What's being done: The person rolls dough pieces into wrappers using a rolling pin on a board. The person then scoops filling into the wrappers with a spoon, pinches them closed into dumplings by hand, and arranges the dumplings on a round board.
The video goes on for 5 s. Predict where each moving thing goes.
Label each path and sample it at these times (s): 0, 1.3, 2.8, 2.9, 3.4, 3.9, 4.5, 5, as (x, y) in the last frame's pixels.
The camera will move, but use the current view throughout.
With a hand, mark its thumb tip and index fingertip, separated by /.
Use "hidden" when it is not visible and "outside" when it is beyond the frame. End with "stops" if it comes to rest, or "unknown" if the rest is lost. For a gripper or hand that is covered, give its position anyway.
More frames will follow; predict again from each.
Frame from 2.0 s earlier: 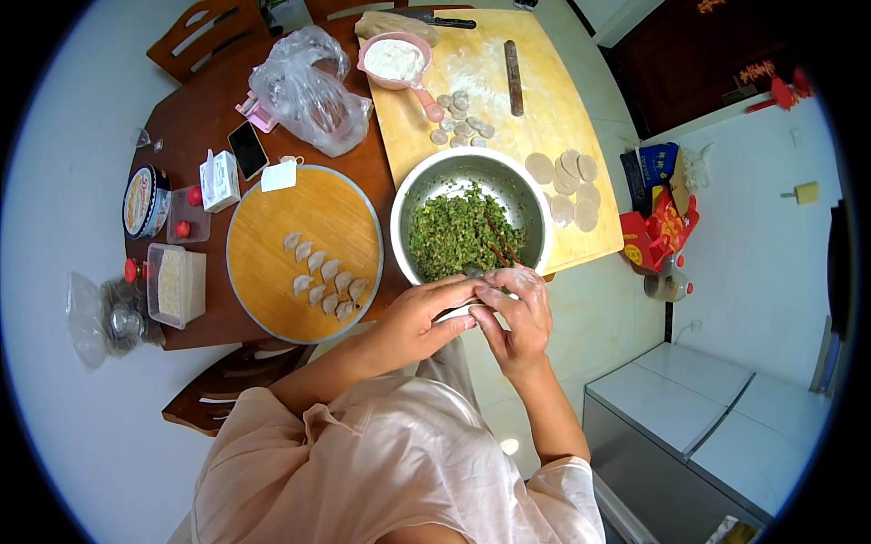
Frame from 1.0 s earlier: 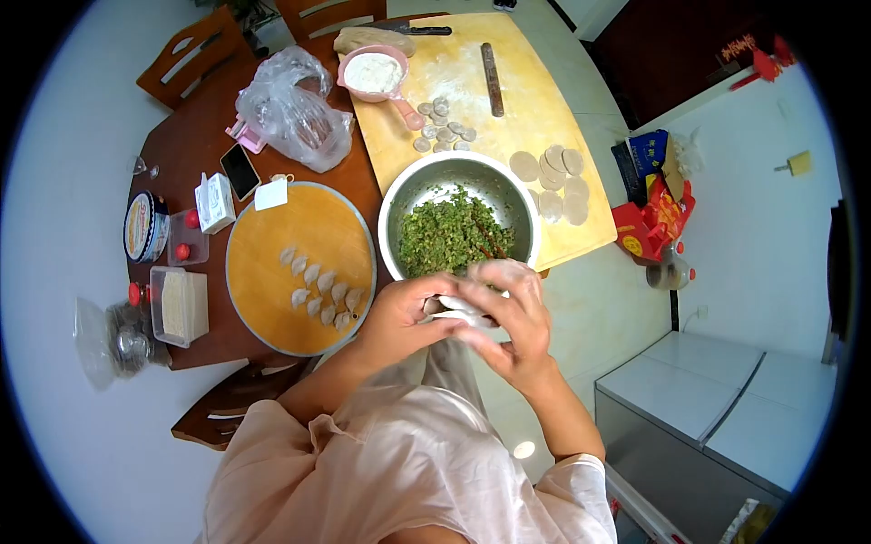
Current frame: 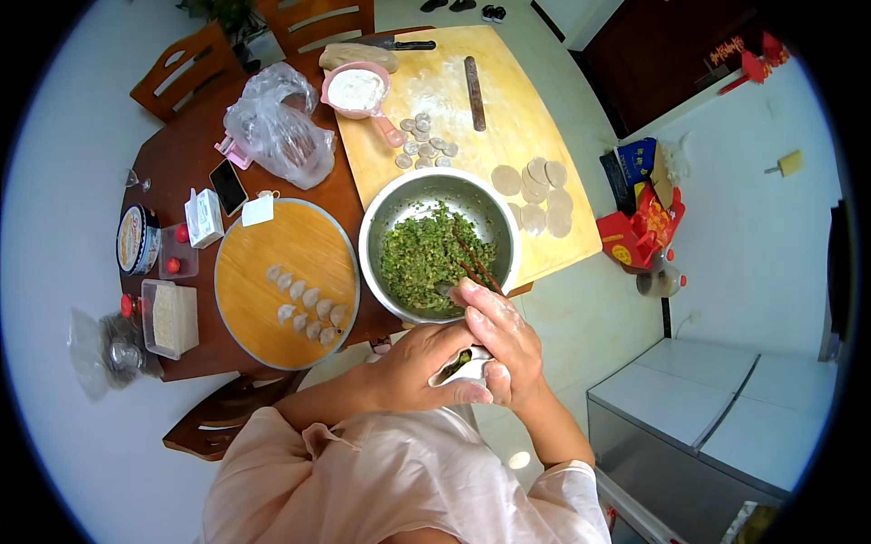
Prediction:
dumpling in a pale wrapper: (464, 366) hidden (282, 348) (288, 345) (292, 325) (271, 304) stops
left hand: (486, 403)/(491, 339) (376, 361)/(380, 358) (266, 359)/(255, 315) (273, 359)/(262, 315) (277, 330)/(276, 324) (264, 310)/(261, 306) (264, 300)/(260, 292) (409, 260)/(408, 245)
right hand: (494, 359)/(463, 310) (365, 358)/(354, 331) (276, 348)/(272, 320) (283, 349)/(278, 322) (315, 339)/(303, 312) (364, 326)/(359, 304) (567, 235)/(567, 229) (562, 224)/(577, 216)

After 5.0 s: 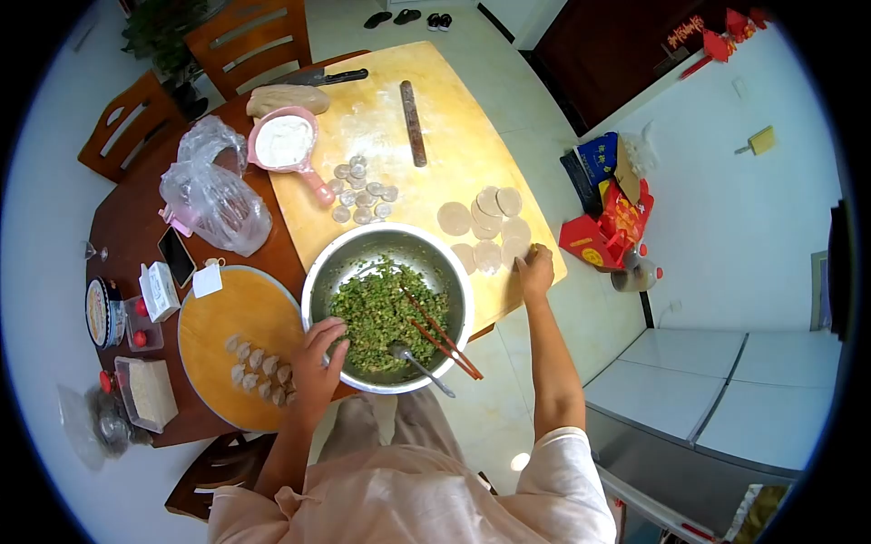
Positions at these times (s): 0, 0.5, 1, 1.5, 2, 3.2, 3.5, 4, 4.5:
round dumpling wrapper: (514, 254) (481, 265) (329, 322) (311, 350) (306, 349) (390, 333) (388, 332) (368, 333) (362, 336)
metal spoon: (418, 366) (418, 366) (413, 360) (395, 378) (399, 367) (410, 340) (409, 345) (407, 336) (392, 354)
left hand: (346, 345)/(344, 330) (452, 294)/(446, 271) (321, 322)/(334, 301) (302, 352)/(308, 331) (297, 350)/(299, 331) (362, 321)/(384, 313) (361, 317)/(381, 312) (340, 317)/(366, 307) (331, 323)/(360, 313)
right hand: (520, 258)/(535, 247) (489, 271)/(495, 273) (440, 390)/(432, 372) (410, 398)/(404, 389) (412, 388)/(408, 379) (428, 382)/(420, 367) (429, 389)/(418, 372) (427, 385)/(419, 368) (421, 391)/(413, 379)

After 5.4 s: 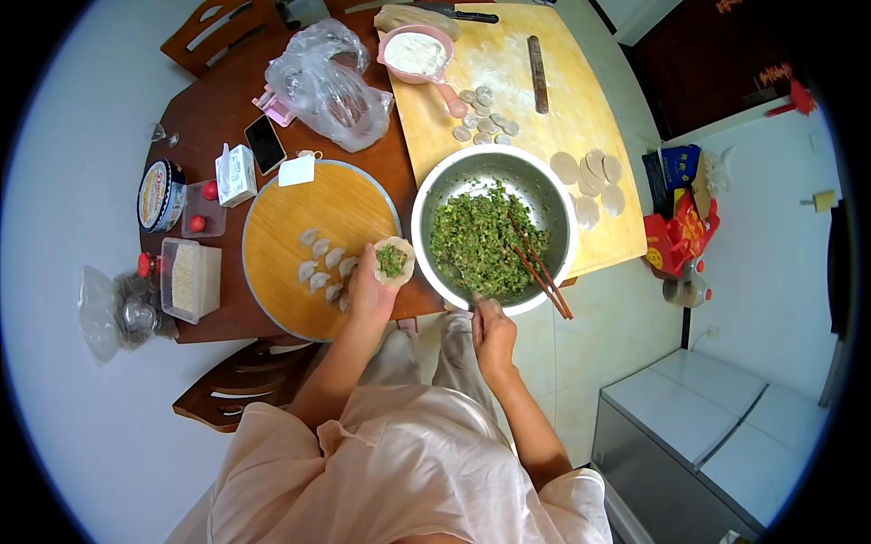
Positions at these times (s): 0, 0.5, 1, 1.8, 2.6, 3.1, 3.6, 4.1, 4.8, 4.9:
round dumpling wrapper: (392, 261) (394, 276) (393, 274) (478, 237) (460, 221) (467, 269) (467, 313) (473, 348) stops
metal spoon: (470, 288) (461, 287) (459, 289) (488, 259) (492, 263) (511, 290) (507, 291) stops
left hand: (367, 246)/(387, 240) (372, 260)/(386, 254) (369, 258)/(384, 251) (453, 214)/(474, 213) (435, 200)/(457, 198) (445, 244)/(471, 243) (479, 310)/(493, 285) (485, 365)/(500, 279) (484, 372)/(501, 326) (488, 370)/(503, 322)
right hand: (480, 314)/(478, 295) (483, 314)/(477, 303) (478, 314)/(474, 304) (507, 310)/(503, 289) (516, 314)/(513, 291) (514, 317)/(520, 296) (481, 327)/(492, 320) (484, 346)/(502, 335) (497, 361)/(510, 353) (494, 361)/(506, 350)

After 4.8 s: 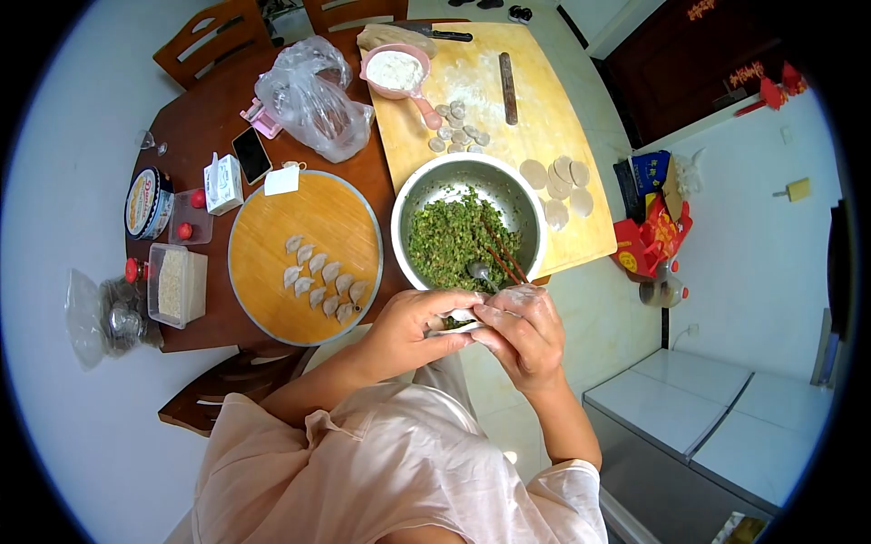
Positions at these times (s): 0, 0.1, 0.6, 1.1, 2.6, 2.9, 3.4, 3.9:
round dumpling wrapper: (457, 322) (455, 321) (479, 328) (464, 308) (450, 295) (426, 291) (387, 285) (349, 279)
left hand: (464, 342)/(477, 299) (467, 339)/(478, 295) (457, 346)/(477, 307) (464, 336)/(477, 300) (445, 281)/(463, 278) (411, 281)/(422, 277) (376, 304)/(385, 300) (332, 272)/(342, 222)
right hand: (474, 328)/(486, 317) (472, 328)/(482, 314) (461, 363)/(463, 265) (482, 309)/(469, 256) (458, 275)/(447, 228) (418, 274)/(398, 247) (372, 304)/(363, 277) (347, 293)/(352, 252)

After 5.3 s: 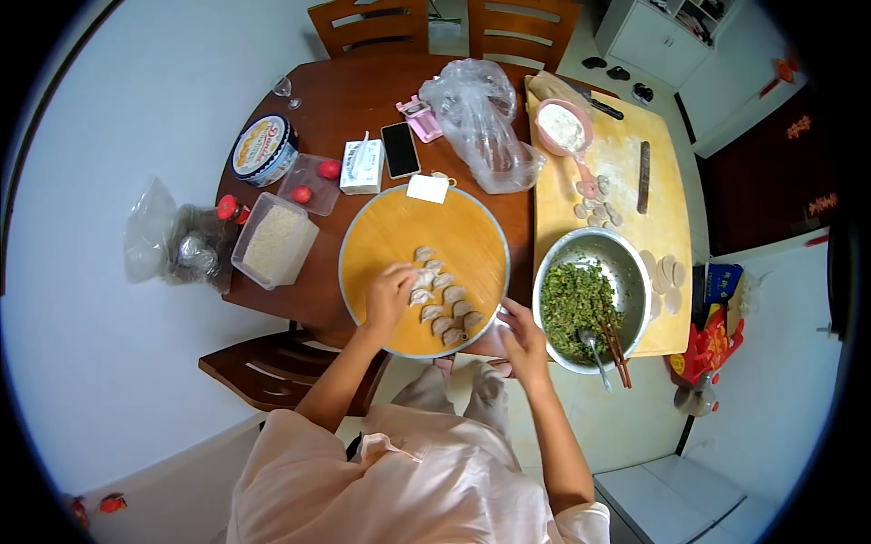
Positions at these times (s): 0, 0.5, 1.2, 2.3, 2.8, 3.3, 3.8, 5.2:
round dumpling wrapper: (423, 279) (402, 267) stops
round dumpling wrapper: (655, 305) (655, 305) (655, 305) (584, 275) (542, 299) (527, 302) (537, 297) (543, 303)
metal spoon: (595, 354) (595, 354) (595, 354) (595, 354) (593, 358) (574, 356) (586, 342) (593, 361)
left hand: (414, 277)/(413, 273) (397, 272)/(395, 265) (422, 261)/(419, 248) (609, 272)/(599, 273) (558, 294)/(566, 283) (543, 291)/(549, 286) (550, 281)/(554, 277) (555, 285)/(562, 285)
right hand: (499, 329)/(507, 301) (588, 338)/(589, 320) (667, 320)/(668, 319) (637, 357)/(646, 339) (607, 370)/(609, 359) (586, 374)/(585, 370) (605, 362)/(597, 356) (606, 377)/(606, 372)

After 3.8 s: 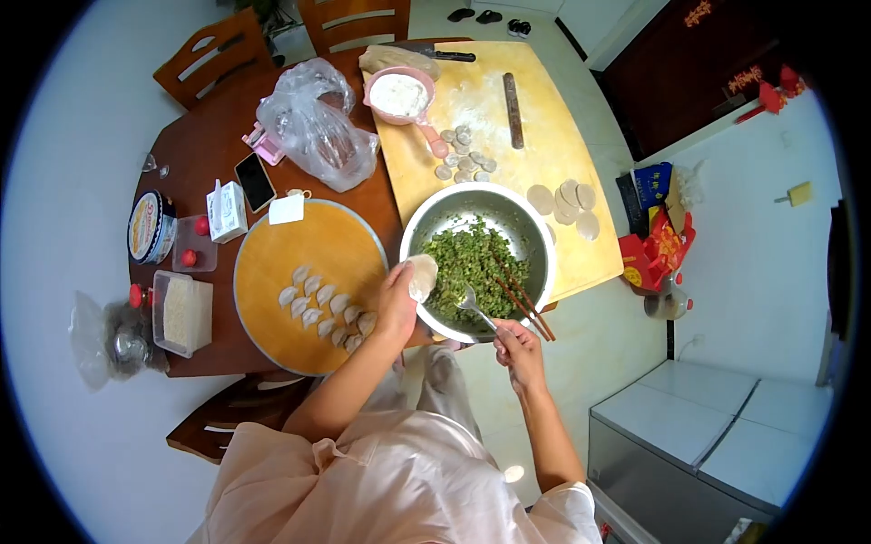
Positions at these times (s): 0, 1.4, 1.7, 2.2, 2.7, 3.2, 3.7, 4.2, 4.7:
round dumpling wrapper: (421, 277) (430, 281) (424, 281) (427, 273) (463, 269) (461, 265) (458, 278) (468, 332) (476, 333)
metal spoon: (479, 310) (499, 325) (481, 331) (481, 300) (478, 289) (480, 281) (493, 311) hidden hidden
left hand: (409, 264)/(416, 257) (418, 265)/(430, 261) (410, 263)/(423, 261) (408, 257)/(424, 252) (443, 249)/(463, 246) (439, 247)/(459, 242) (430, 259)/(461, 258) (461, 309)/(476, 296) (489, 356)/(498, 321)
right hand: (501, 329)/(491, 324) (515, 340)/(513, 335) (493, 342)/(489, 336) (507, 324)/(498, 314) (495, 335)/(493, 313) (499, 331)/(498, 308) (499, 331)/(499, 313) (472, 344)/(481, 337) (494, 338)/(509, 333)

